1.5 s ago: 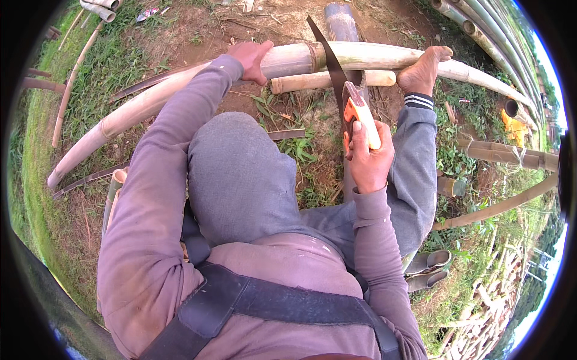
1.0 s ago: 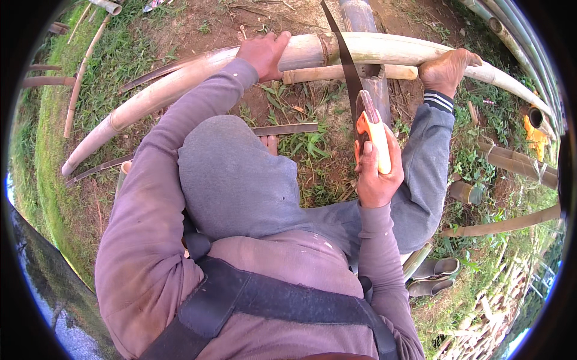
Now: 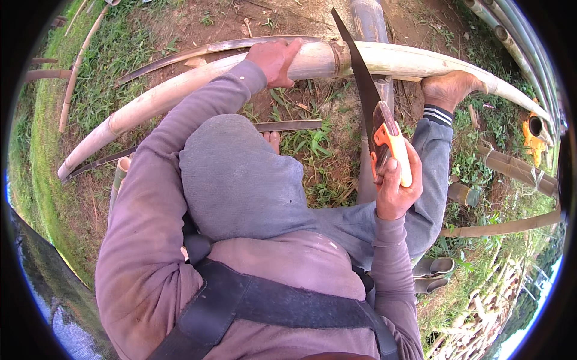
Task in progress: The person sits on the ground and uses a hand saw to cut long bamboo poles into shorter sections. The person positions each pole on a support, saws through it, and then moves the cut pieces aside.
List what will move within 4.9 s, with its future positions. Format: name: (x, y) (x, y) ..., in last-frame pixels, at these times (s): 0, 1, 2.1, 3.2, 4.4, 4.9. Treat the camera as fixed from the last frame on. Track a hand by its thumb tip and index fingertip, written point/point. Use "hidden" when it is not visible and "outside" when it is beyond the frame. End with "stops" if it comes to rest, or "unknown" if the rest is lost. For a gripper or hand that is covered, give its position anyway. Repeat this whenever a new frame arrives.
hand saw with orange handle: (372, 103) (363, 65) (369, 85) (364, 84) (354, 22) (358, 31)
thick pale bamboo section: (171, 91) (174, 48) stops
long pale bamboo pole: (478, 77) (467, 47) stops
left hand: (286, 83)/(296, 43) (286, 38)/(294, 2) (290, 43)/(296, 13) (290, 36)/(298, 6) stops
right hand: (388, 159)/(398, 143) (371, 119)/(383, 109) (378, 138)/(393, 121) (369, 135)/(373, 135) (361, 54)/(367, 58) (364, 69)/(372, 71)

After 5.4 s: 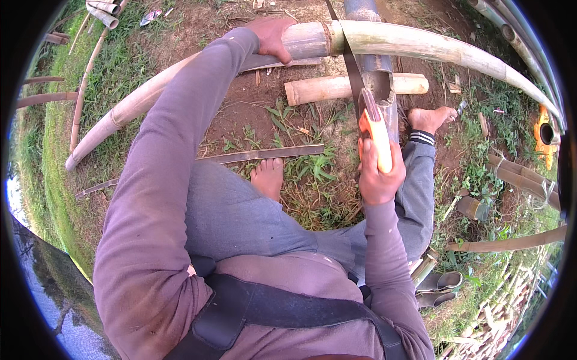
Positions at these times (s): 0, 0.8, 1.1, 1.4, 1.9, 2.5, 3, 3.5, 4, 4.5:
hand saw with orange handle: (360, 90) (359, 51) (362, 115) (351, 39) (349, 43) (353, 93) (352, 86) (352, 87) (351, 80) (350, 79)
thick pale bamboo section: (170, 79) (179, 69) (174, 76) (177, 69) (175, 73) (169, 83) (169, 80) (174, 78) (169, 80) (176, 77)
long pale bamboo pole: (469, 56) (478, 68) (440, 59) (446, 60) (441, 58) (465, 57) (468, 57) (471, 59) (475, 59) (477, 60)
right hand: (365, 143)/(370, 142) (359, 100)/(372, 110) (363, 172)/(375, 168) (350, 68)/(362, 80) (350, 75)/(361, 86) (356, 146)/(366, 145) (356, 136)/(365, 138) (356, 137)/(364, 136) (356, 129)/(363, 132) (353, 123)/(363, 125)

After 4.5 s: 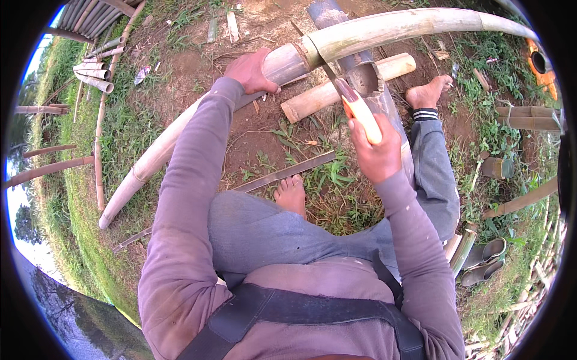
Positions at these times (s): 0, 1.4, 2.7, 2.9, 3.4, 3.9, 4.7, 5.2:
hand saw with orange handle: (336, 82) (350, 93) (338, 79) (351, 107) (340, 124) (347, 130) stops
thick pale bamboo section: (182, 124) (179, 128) (181, 126) (182, 125) (187, 155) (188, 173) (160, 269) (177, 309)
long pale bamboo pole: (446, 19) (436, 17) (439, 24) (438, 23) (442, 47) (500, 92) stops
left hand: (275, 85)/(270, 49) (276, 84)/(267, 48) (278, 85)/(271, 52) (274, 85)/(269, 52) (279, 137)/(273, 93) (150, 211)/(156, 206) (147, 278)/(149, 264) (169, 284)/(165, 287)
right hand: (349, 123)/(360, 122) (367, 146)/(373, 141) (347, 124)/(355, 119) (359, 149)/(368, 147) (346, 159)/(365, 130) (463, 86)/(432, 63) outside/(256, 3) (186, 287)/(155, 268)

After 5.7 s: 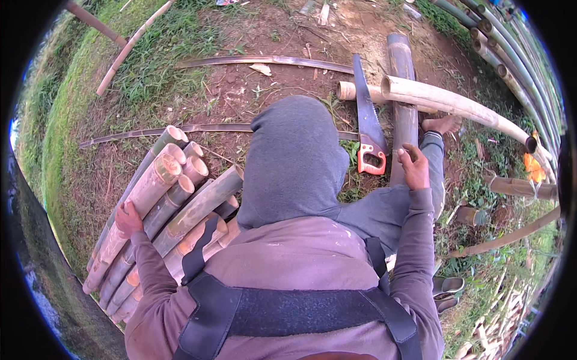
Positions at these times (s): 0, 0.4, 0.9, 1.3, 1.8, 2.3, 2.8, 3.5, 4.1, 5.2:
hand saw with orange handle: (368, 121) (366, 123) (360, 130) (358, 129) (361, 128) (360, 128) (362, 126) (425, 187) (406, 123) (401, 138)
thick pale bamboo section: (137, 207) (139, 188) stops
long pale bamboo pole: (482, 114) (482, 114) (493, 112) (473, 92) (428, 84) (448, 93) (429, 81) (425, 83) (417, 90) (405, 88)
left hand: (131, 199)/(125, 201) (229, 87)/(222, 71) (379, 106)/(388, 81) (263, 78)/(278, 49) (210, 85)/(213, 55) (275, 99)/(283, 63) (282, 98)/(286, 72) (296, 102)/(311, 68) (309, 97)/(316, 67) (385, 89)/(366, 80)
right hand: (399, 150)/(402, 144) (375, 164)/(380, 158) (354, 169)/(356, 163) (352, 163)/(353, 157) (351, 156)/(354, 146) (356, 159)/(361, 152) (354, 174)/(361, 168) (437, 236)/(438, 233) (411, 159)/(417, 156) (407, 172)/(414, 161)

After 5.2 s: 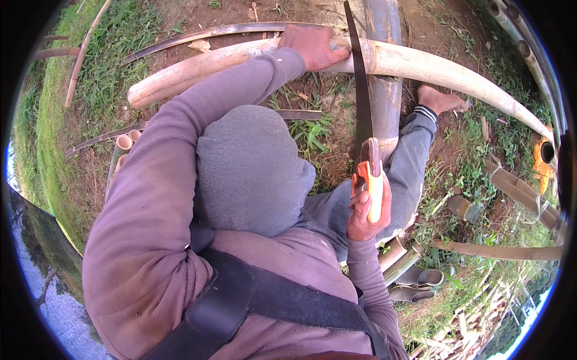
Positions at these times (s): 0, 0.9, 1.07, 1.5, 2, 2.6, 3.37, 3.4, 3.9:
hand saw with orange handle: (365, 126) (367, 82) (365, 76) (365, 69) (364, 84) (366, 111) (369, 64) (367, 62) (368, 74)
left hand: (348, 52)/(325, 40) (292, 55)/(292, 20) (242, 67)/(237, 24) (232, 78)/(229, 39) (230, 80)/(228, 41) (228, 79)/(226, 40) (288, 78)/(293, 30) stops
right hand: (363, 181)/(381, 161) (376, 140)/(390, 123) (376, 131)/(395, 113) (384, 105)/(393, 95) (373, 134)/(390, 119) (368, 163)/(384, 146) (367, 106)/(381, 104) (364, 106)/(376, 106) (363, 133)/(369, 137)

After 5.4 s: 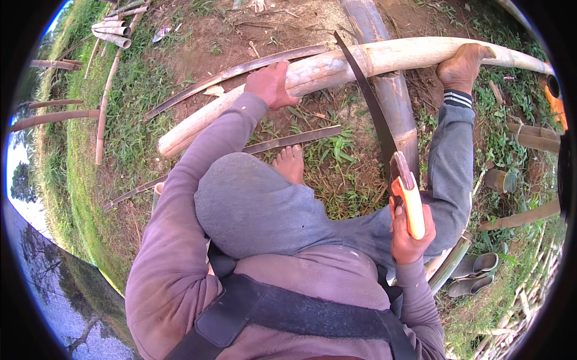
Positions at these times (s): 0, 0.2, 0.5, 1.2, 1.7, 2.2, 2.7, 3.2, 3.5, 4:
hand saw with orange handle: (389, 147) (358, 57) (391, 148) (356, 54) (359, 58) (351, 61) (354, 57) (354, 56) (388, 134) (386, 140)
right hand: (395, 195)/(399, 194) (372, 102)/(378, 104) (399, 192)/(401, 187) (369, 101)/(375, 100) (375, 107)/(379, 105) (374, 109)/(378, 109) (379, 78)/(386, 71) (380, 73)/(386, 64) (413, 173)/(422, 151) (405, 188)/(415, 164)

